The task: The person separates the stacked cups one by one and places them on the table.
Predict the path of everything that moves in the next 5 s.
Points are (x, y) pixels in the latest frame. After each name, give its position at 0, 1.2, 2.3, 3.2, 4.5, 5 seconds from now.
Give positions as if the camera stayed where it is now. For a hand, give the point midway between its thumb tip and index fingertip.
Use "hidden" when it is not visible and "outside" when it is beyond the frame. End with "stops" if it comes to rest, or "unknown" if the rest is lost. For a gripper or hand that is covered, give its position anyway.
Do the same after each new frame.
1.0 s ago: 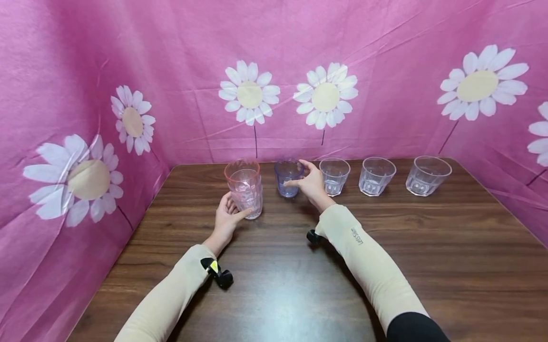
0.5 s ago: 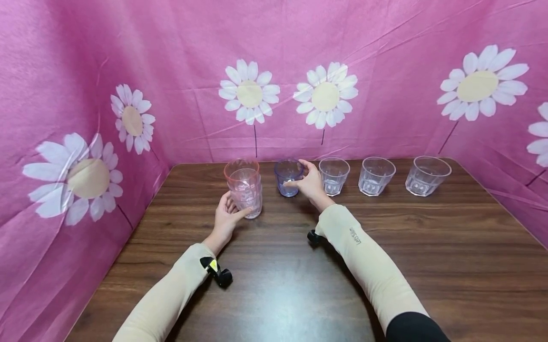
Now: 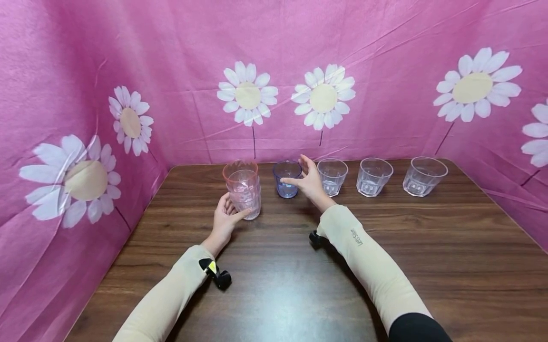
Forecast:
right hand: (298, 166) (252, 167) (248, 173) (248, 174) (246, 171) (248, 168)

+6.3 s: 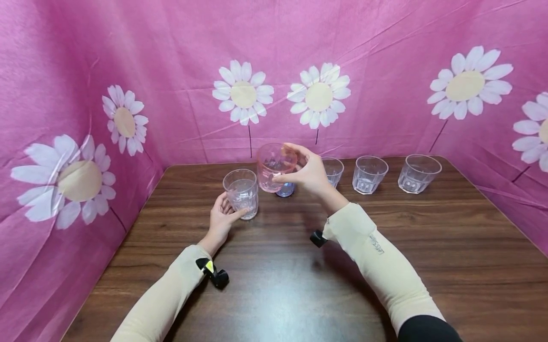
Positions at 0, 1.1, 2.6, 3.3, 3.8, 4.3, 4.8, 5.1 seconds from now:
pink translucent cup: (276, 168) (330, 197) (439, 203) stops
right hand: (284, 162) (338, 192) (456, 199) (456, 202) (460, 198) (466, 191) (455, 173) (418, 168)

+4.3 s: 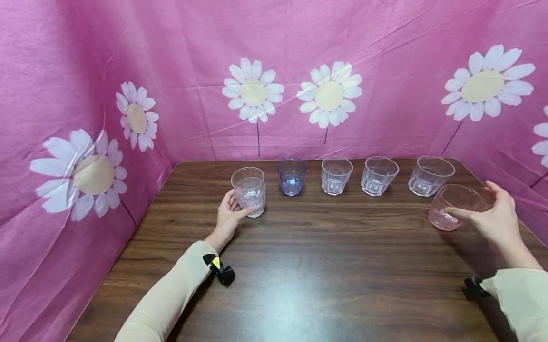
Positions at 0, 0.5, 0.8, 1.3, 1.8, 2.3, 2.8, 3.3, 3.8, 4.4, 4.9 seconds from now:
right hand: (480, 195) (470, 176) (430, 170) (370, 171) (329, 176) (293, 182) (268, 179) (257, 177) (254, 179) stops

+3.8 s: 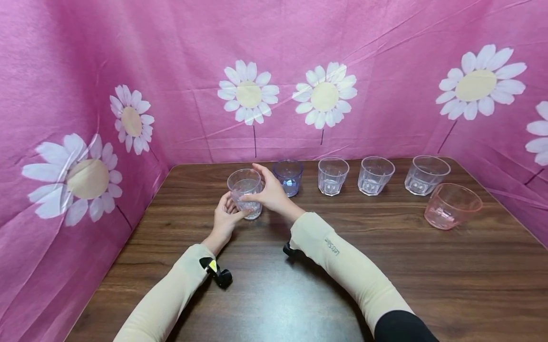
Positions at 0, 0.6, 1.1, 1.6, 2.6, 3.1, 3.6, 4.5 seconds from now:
clear plastic cup: (245, 188) (245, 189) (245, 189) (243, 186) (260, 174) (295, 183) (328, 195) (385, 204)
right hand: (250, 181) (249, 182) (249, 183) (248, 180) (268, 167) (303, 177) (337, 188) (397, 197)

